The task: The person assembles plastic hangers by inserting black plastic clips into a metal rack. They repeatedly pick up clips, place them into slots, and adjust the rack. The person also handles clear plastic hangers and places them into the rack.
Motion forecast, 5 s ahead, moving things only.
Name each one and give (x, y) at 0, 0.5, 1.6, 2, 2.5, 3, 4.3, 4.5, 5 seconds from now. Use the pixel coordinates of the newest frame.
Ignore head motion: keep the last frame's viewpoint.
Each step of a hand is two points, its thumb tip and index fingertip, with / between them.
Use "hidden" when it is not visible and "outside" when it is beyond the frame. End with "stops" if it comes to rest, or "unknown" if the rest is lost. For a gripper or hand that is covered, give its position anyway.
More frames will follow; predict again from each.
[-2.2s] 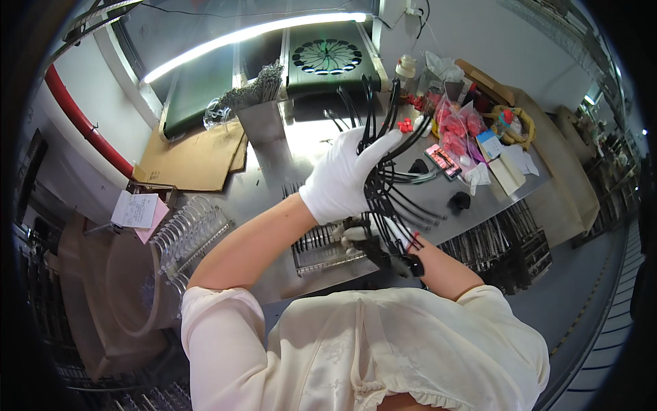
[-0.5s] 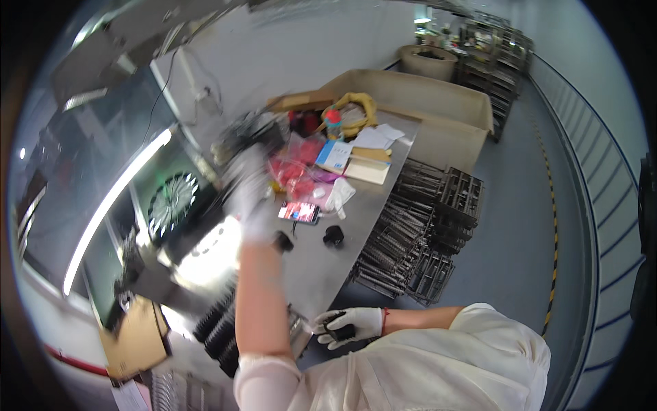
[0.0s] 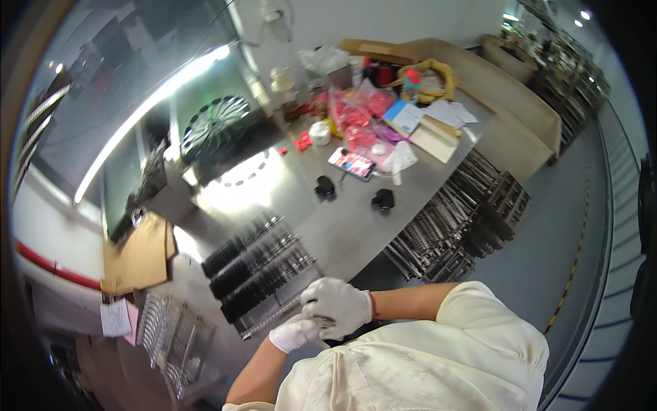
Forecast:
stack of black plastic pieces: (319, 317) (278, 323) (251, 345) (252, 341) (263, 369) (260, 358) (305, 318) (293, 300) (290, 302)
left hand: (316, 319)/(333, 319) (289, 326)/(309, 325) (251, 336)/(255, 329) (253, 331)/(253, 326) (253, 347)/(244, 338) (253, 340)/(243, 327) (311, 339)/(304, 334) (279, 329)/(249, 312) (278, 327)/(248, 310)
right hand: (321, 329)/(315, 314) (274, 332)/(260, 316) (257, 335)/(242, 326) (271, 331)/(252, 324) (280, 332)/(262, 322) (285, 328)/(266, 314) (310, 325)/(293, 306) (298, 313)/(282, 294) (297, 315)/(283, 307)

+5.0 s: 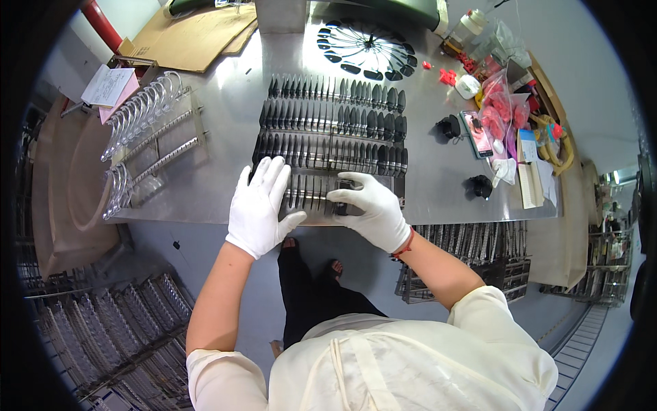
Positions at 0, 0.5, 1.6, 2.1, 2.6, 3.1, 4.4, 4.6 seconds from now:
stack of black plastic pieces: (345, 197) (374, 202) (415, 204) (402, 203) hidden hidden hidden hidden
metal rack filled with black pieces: (333, 142) (333, 142) (333, 142) (333, 142) (332, 143) (336, 143) (322, 124) (331, 124)
thin metal rod: hidden hidden hidden hidden hidden hidden (185, 143) (171, 161)
left hand: (300, 213)/(284, 167) (298, 215)/(284, 167) (390, 223)/(408, 190) (371, 222)/(391, 190) (237, 92)/(231, 80) outside (184, 146)/(194, 147) (151, 152)/(164, 154)
right hand: (337, 216)/(333, 197) (370, 219)/(367, 198) (403, 214)/(418, 183) (387, 218)/(397, 186) (389, 220)/(392, 197) (393, 228)/(408, 197) (396, 169)/(402, 166) (403, 171)/(408, 170)

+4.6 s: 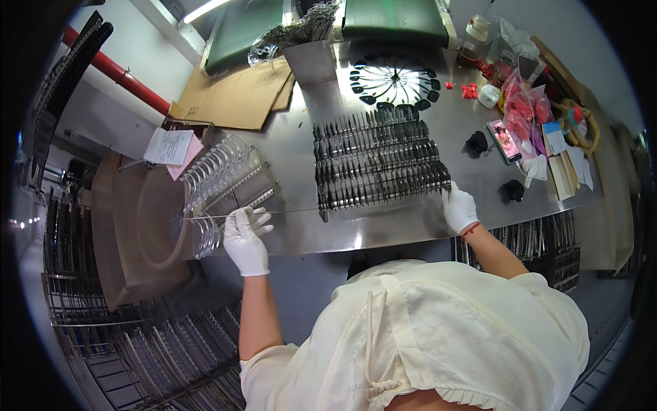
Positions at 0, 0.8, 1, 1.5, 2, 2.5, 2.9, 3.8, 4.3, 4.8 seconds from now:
metal rack filled with black pieces: (377, 160) (392, 160) (391, 160) (390, 159) (373, 156) (371, 163) (368, 169) (383, 145) (385, 124) (380, 14)
thin metal rod: (257, 214) (290, 197) (294, 196) (295, 201) (296, 196) hidden hidden hidden hidden hidden
small red clip: hidden hidden hidden hidden hidden hidden hidden (454, 167) (393, 128) outside
left hand: (239, 209)/(250, 209) (245, 175)/(254, 179) (243, 175)/(251, 178) (247, 186)/(257, 189) (267, 191)/(278, 199) (303, 202)/(308, 205) (314, 222)/(315, 210) (326, 194)/(323, 189) (344, 178)/(342, 185) (322, 109)/(400, 145)
right hand: (443, 190)/(447, 187) (459, 186)/(462, 183) (459, 185)/(462, 183) (460, 183)/(463, 181) (443, 185)/(447, 184) (429, 203)/(435, 203) (456, 121)/(459, 121) (448, 163)/(450, 159) (380, 132)/(392, 125) (469, 127)/(479, 110)

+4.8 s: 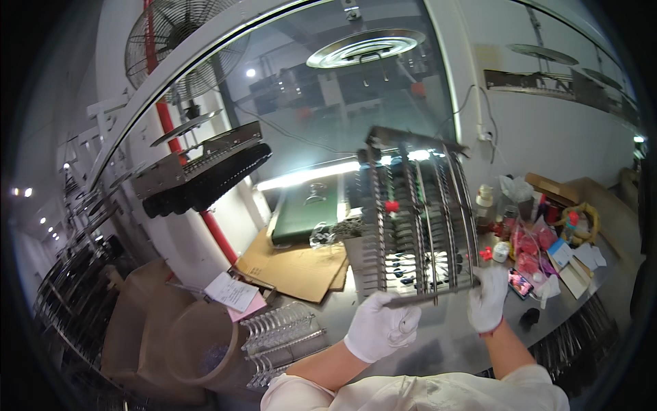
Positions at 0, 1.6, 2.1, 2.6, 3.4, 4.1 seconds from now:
metal rack filled with black pieces: (416, 221) (356, 104) hidden hidden hidden hidden
stack of black plastic pieces: (492, 294) (492, 294) (492, 294) (492, 294) (488, 291) (427, 378)
left hand: (388, 287)/(431, 304) (359, 322)/(376, 322) (379, 325)/(389, 321) (412, 348)/(414, 336) (429, 355)/(426, 347) (442, 385)/(451, 385)
right hand: (472, 283)/(477, 270) (574, 83)/(578, 67) (619, 143)/(619, 132) (461, 315)/(459, 326) (485, 296)/(487, 288) (424, 390)/(415, 382)

